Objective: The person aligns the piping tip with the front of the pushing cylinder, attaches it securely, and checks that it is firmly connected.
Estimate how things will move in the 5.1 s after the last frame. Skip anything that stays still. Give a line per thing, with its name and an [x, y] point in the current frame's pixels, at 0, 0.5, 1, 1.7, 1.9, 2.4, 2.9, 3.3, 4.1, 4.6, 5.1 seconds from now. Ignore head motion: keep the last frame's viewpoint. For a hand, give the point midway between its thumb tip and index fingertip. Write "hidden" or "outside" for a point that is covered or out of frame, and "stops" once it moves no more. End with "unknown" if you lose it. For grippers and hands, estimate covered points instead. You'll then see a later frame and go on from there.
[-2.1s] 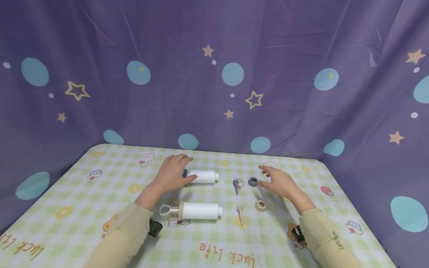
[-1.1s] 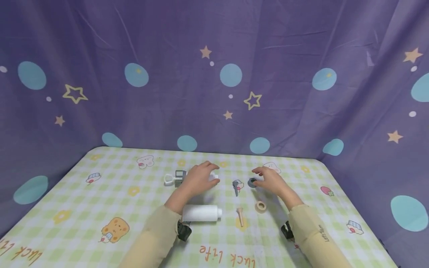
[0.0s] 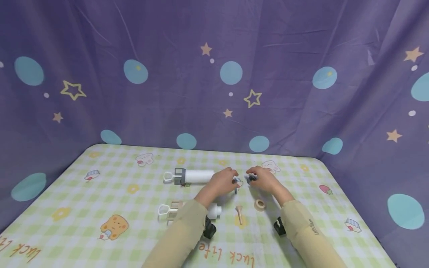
thin gray piping tip: [235, 185] [235, 187] [233, 191] [233, 185] [232, 183] [229, 178] [226, 170] [226, 167] [226, 164] [228, 165] [231, 166]
gray coupler ring: [252, 177] [250, 179] [251, 178] [251, 177] [251, 177] [247, 177] [244, 173] [240, 173] [235, 170] stops
left hand: [234, 181] [233, 185] [232, 185] [230, 176] [229, 175] [225, 170] [220, 164] [218, 161] [218, 158] [220, 159] [223, 161]
right hand: [244, 178] [243, 181] [245, 181] [244, 179] [245, 178] [242, 177] [238, 174] [234, 173] [230, 171] stops

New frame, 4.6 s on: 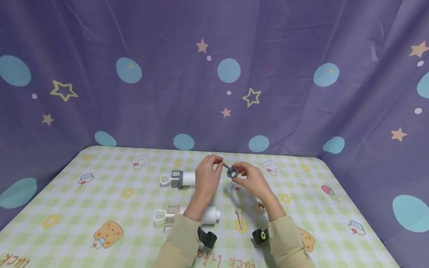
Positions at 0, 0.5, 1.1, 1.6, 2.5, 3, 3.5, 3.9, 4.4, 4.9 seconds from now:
thin gray piping tip: [227, 167] [230, 168] [236, 172] [237, 173] [238, 172] [237, 174] [236, 176] [237, 175] [235, 175] [233, 171]
left hand: [218, 161] [222, 163] [229, 168] [230, 170] [218, 170] [205, 175] [205, 176] [203, 176] [205, 173] [208, 170]

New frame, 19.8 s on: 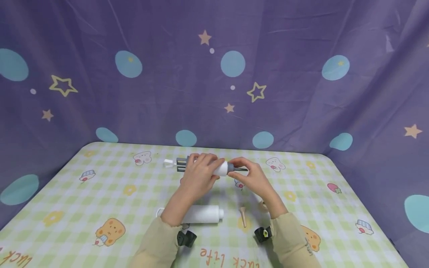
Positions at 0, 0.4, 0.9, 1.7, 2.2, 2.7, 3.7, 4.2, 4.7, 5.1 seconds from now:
white piping cylinder with gray collar: [199, 166] [199, 167] [201, 171] [203, 174] stops
thin gray piping tip: [241, 169] [239, 170] [238, 172] [236, 176] [235, 175] [235, 177] stops
gray coupler ring: [231, 167] [230, 168] [228, 172] [228, 176] stops
left hand: [216, 168] [217, 169] [216, 172] [217, 175] [216, 175] [217, 175] [218, 175] [229, 187] [239, 205] [239, 210]
right hand: [223, 168] [222, 169] [221, 172] [220, 176] [220, 175] [221, 176] [226, 177] [238, 183] [249, 195] [251, 203]

